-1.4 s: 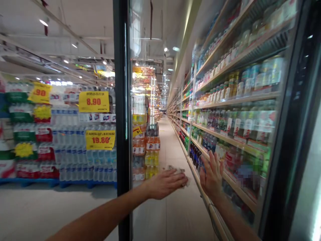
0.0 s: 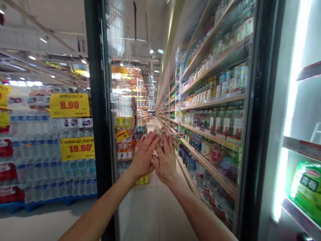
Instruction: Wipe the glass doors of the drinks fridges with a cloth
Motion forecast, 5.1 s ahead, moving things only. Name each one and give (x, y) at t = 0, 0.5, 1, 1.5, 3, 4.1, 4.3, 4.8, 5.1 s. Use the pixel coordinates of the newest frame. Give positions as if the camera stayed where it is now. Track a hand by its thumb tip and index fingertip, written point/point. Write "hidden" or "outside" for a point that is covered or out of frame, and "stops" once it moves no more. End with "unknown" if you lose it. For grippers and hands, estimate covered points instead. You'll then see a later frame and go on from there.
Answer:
crumpled beige patterned cloth: (164, 137) (210, 128) (206, 125) (201, 131) (168, 159) (223, 162) (197, 168) (183, 153) (228, 165)
left hand: (158, 155)/(160, 139) (147, 149)/(143, 135) (148, 150)/(143, 136) (148, 153)/(144, 138) (149, 163)/(147, 150) unknown
right hand: (153, 153)/(154, 137) (202, 134)/(200, 130) (198, 136)/(201, 125) (196, 142)/(197, 132) (172, 169)/(167, 163) (215, 171)/(217, 161) (197, 179)/(194, 170) (180, 164)/(177, 155) (219, 172)/(223, 162)

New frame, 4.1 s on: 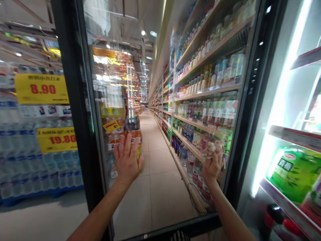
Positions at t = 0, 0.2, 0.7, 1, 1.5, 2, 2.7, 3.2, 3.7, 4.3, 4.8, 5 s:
crumpled beige patterned cloth: (214, 149) (189, 156) (176, 142) (218, 153) (212, 161) (213, 164) (174, 175) (167, 159) (170, 149) (213, 128) (212, 121) (203, 112)
right hand: (206, 158)/(208, 149) (189, 166)/(187, 158) (173, 153)/(170, 144) (209, 159)/(214, 150) (205, 167)/(211, 157) (206, 172)/(213, 161) (179, 182)/(173, 173) (174, 165)/(167, 156) (174, 155)/(168, 147) (210, 134)/(213, 123) (210, 128)/(210, 118) (202, 124)/(203, 112)

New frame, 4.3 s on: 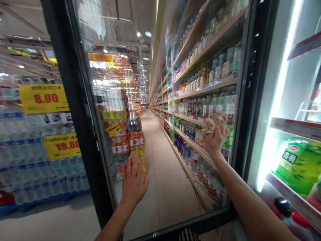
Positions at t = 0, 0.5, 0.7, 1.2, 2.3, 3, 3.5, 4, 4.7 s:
crumpled beige patterned cloth: (213, 125) (212, 117) (202, 110) (191, 103) (155, 120) (147, 86) (148, 89) (169, 126) (145, 92)
left hand: (147, 172)/(144, 160) (147, 172)/(144, 160) (145, 172)/(143, 161) (144, 172)/(143, 160) (155, 153)/(157, 137) (157, 99)/(155, 88) (155, 105)/(155, 89) (161, 133)/(173, 124) (152, 112)/(158, 99)
right hand: (210, 130)/(213, 119) (210, 125)/(209, 114) (201, 121)/(202, 109) (191, 113)/(190, 101) (162, 128)/(157, 114) (195, 121)/(199, 108) (199, 122)/(203, 109) (199, 122)/(200, 110) (198, 122)/(200, 110)

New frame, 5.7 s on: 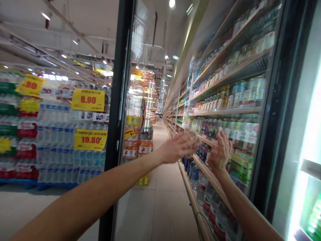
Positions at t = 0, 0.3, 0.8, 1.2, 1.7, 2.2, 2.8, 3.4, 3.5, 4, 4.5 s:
crumpled beige patterned cloth: (190, 142) (173, 111) (182, 139) (174, 126) (160, 162) (162, 159) (179, 127) (249, 128) (233, 124) (234, 132) (241, 141)
left hand: (185, 149)/(196, 146) (174, 126)/(181, 117) (177, 149)/(187, 144) (171, 138)/(181, 132) (153, 166)/(162, 164) (155, 166)/(166, 165) (173, 144)/(178, 123) (158, 142)/(161, 128) stops
right hand: (214, 146)/(217, 134) (214, 147)/(217, 135) (214, 147)/(216, 135) (213, 147)/(215, 135) (213, 146)/(214, 135) (212, 146)/(214, 135) (174, 142)/(178, 127) (239, 126)/(250, 121) (224, 127)/(235, 119) (226, 136)/(234, 126) (232, 147)/(240, 137)

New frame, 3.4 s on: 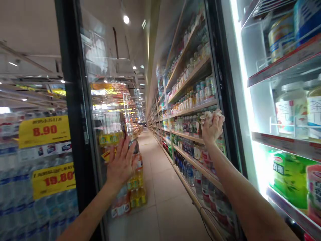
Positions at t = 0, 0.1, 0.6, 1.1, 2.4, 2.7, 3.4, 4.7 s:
crumpled beige patterned cloth: (211, 118) (199, 119) (202, 125) (209, 131) (206, 148) (180, 164) (207, 157) (197, 178)
left hand: (137, 156)/(135, 141) (137, 156)/(136, 142) (137, 156)/(135, 142) (137, 156)/(135, 142) (147, 170)/(144, 157) (146, 170)/(144, 157) (146, 170)/(144, 156) (149, 182)/(148, 169)
right hand: (204, 119)/(211, 113) (193, 124)/(199, 114) (197, 131)/(200, 121) (204, 138)/(208, 128) (200, 158)/(204, 147) (181, 174)/(177, 164) (201, 167)/(205, 155) (195, 187)/(193, 175)

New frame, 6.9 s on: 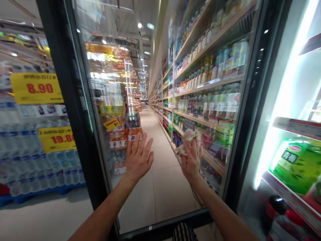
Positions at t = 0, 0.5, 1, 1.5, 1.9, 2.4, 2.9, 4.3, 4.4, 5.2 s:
crumpled beige patterned cloth: (190, 142) (174, 143) (176, 135) (178, 136) (147, 161) (119, 181) (114, 168) (209, 112) (240, 99) (179, 91)
left hand: (151, 152)/(152, 138) (151, 152)/(152, 138) (151, 151)/(152, 138) (151, 152)/(152, 138) (135, 163)/(140, 149) (93, 187)/(87, 170) (93, 184)/(86, 167) (153, 135)/(153, 120) (153, 135)/(153, 120) (185, 108)/(185, 89)
right hand: (185, 154)/(185, 143) (179, 152)/(174, 142) (180, 144)/(174, 136) (180, 145)/(174, 136) (153, 169)/(146, 164) (124, 181)/(117, 178) (118, 174)/(110, 170) (207, 118)/(203, 108) (230, 106)/(233, 96) (175, 113)/(184, 93)

